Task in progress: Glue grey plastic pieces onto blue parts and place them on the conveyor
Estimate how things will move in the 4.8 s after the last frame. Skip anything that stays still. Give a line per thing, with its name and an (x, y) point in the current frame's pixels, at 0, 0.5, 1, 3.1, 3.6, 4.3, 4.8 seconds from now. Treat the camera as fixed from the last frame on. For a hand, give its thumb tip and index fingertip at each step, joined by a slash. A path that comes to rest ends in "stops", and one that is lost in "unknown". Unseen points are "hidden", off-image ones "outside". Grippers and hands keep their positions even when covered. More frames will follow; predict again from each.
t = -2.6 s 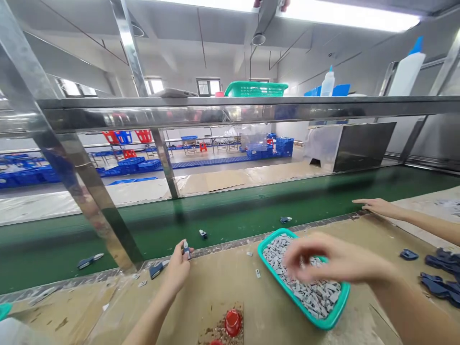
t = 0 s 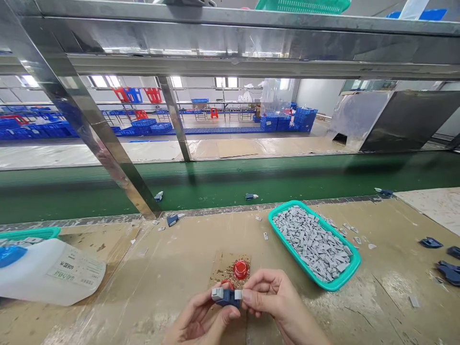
blue part with grey tip: hidden (241, 284) (208, 217) (167, 204) (167, 204) hidden hidden
blue part with grey tip: (251, 196) (251, 196) (251, 196) (223, 296) (239, 299) (207, 212) (228, 193)
small grey plastic piece: (238, 294) (244, 293) (205, 222) hidden hidden hidden hidden
small grey plastic piece: hidden hidden hidden (242, 293) (245, 303) (204, 216) hidden
right hand: (242, 296)/(245, 297) (246, 297)/(249, 293) (293, 224)/(290, 221) (246, 298)/(252, 297) (248, 306)/(254, 298) (304, 232)/(303, 231) (354, 222)/(301, 223)

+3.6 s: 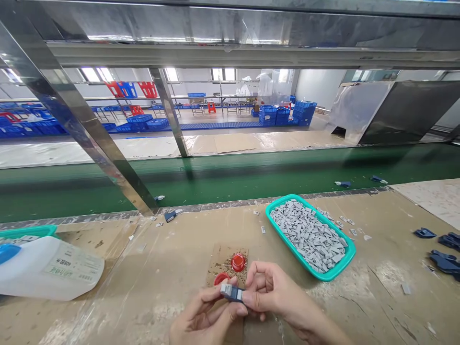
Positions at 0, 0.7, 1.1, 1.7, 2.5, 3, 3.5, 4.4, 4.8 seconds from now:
blue part with grey tip: (232, 292) (202, 207) (224, 189) (245, 186) (245, 186) (245, 186) (245, 186) hidden hidden
small grey plastic piece: (240, 295) (199, 211) hidden hidden hidden hidden hidden hidden hidden
right hand: (243, 299)/(249, 290) (299, 225)/(299, 224) (348, 215)/(296, 216) (371, 266)/(294, 245) (323, 276)/(285, 233) (352, 288)/(283, 232) (316, 272)/(276, 232) (334, 270)/(287, 225) (326, 261)/(298, 228)

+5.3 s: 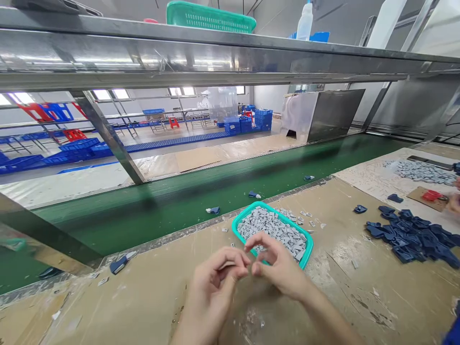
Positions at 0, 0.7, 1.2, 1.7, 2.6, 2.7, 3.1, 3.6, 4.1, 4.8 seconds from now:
blue part with grey tip: (213, 210) (188, 248) (167, 279) outside outside outside outside (177, 265) (157, 250) (132, 232)
blue part with grey tip: (254, 195) (254, 195) (254, 195) (254, 195) (254, 195) (254, 195) (254, 195) (254, 195) (164, 225) (132, 258)
small grey plastic piece: hidden hidden hidden (207, 300) (195, 330) (193, 340) outside (178, 273) hidden hidden
left hand: (242, 263)/(244, 277) (204, 209)/(198, 211) (165, 279)/(176, 258) outside/(133, 344) outside outside outside/(186, 344) (183, 273)/(183, 254) (160, 232)/(168, 218) (150, 258)/(144, 253)
right hand: (250, 265)/(247, 248) (271, 215)/(273, 216) (269, 217)/(272, 220) (204, 301)/(209, 303) (197, 329)/(204, 331) (192, 341)/(202, 339) outside/(207, 329) (250, 239)/(246, 239) (256, 224)/(256, 228) (206, 292)/(209, 296)

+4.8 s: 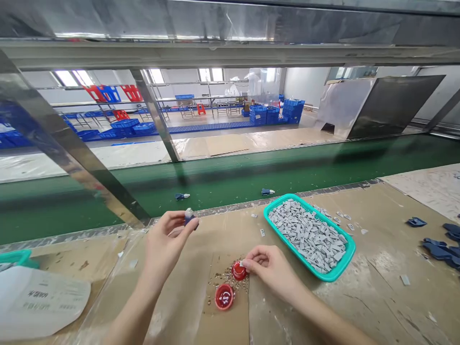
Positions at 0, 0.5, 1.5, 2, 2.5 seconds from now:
blue part with grey tip: (189, 217) (186, 320) (255, 309) (205, 225) hidden
small grey plastic piece: (242, 264) (242, 271) (248, 300) (197, 230) hidden
left hand: (198, 222)/(191, 217) (196, 313)/(182, 307) (255, 311)/(240, 287) (199, 229)/(202, 216) (213, 196)/(213, 190)
right hand: (243, 262)/(244, 266) (242, 269)/(246, 274) (245, 301)/(252, 296) (293, 229)/(291, 229) (288, 229)/(285, 229)

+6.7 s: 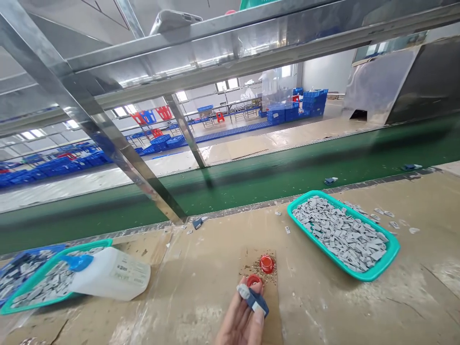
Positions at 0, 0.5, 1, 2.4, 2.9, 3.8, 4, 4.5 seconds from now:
blue part with grey tip: hidden hidden (239, 221) (223, 191) (223, 193) (211, 197) stops
blue part with grey tip: (331, 180) (331, 180) (331, 180) (331, 180) (331, 180) (331, 180) (250, 190) (250, 252)
small grey plastic piece: hidden hidden (313, 197) (280, 236) (267, 256) (271, 253) (273, 249) (287, 251)

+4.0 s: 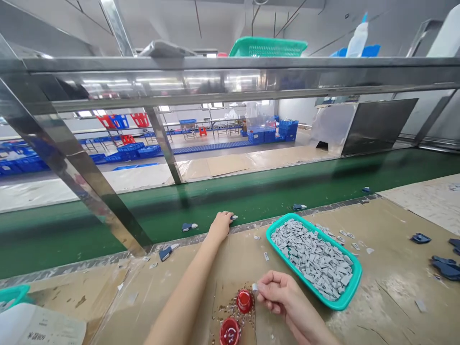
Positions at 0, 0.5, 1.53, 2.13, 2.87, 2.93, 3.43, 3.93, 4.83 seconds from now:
blue part with grey tip: (232, 218) (230, 308) (254, 326) (216, 240) (215, 219) stops
blue part with grey tip: (299, 206) (299, 206) (299, 206) (299, 206) (299, 206) (251, 219) (182, 334) outside outside
small grey plastic piece: (255, 287) (270, 291) (259, 334) (211, 247) hidden hidden hidden hidden hidden
small grey plastic piece: hidden hidden hidden hidden (279, 257) (272, 267) (250, 296) (249, 302) outside
left hand: (235, 217)/(235, 212) (224, 305)/(212, 292) (267, 341)/(247, 316) (214, 245)/(214, 234) (250, 217)/(249, 211) (247, 218)/(246, 212) (172, 322)/(172, 303) outside/(197, 336) outside/(237, 335)
right hand: (258, 283)/(262, 289) (275, 290)/(277, 299) (260, 333)/(264, 321) (299, 248)/(299, 248) (285, 256)/(279, 257) (277, 265)/(272, 267) (250, 295)/(252, 299) (251, 299)/(254, 305) outside/(249, 333)

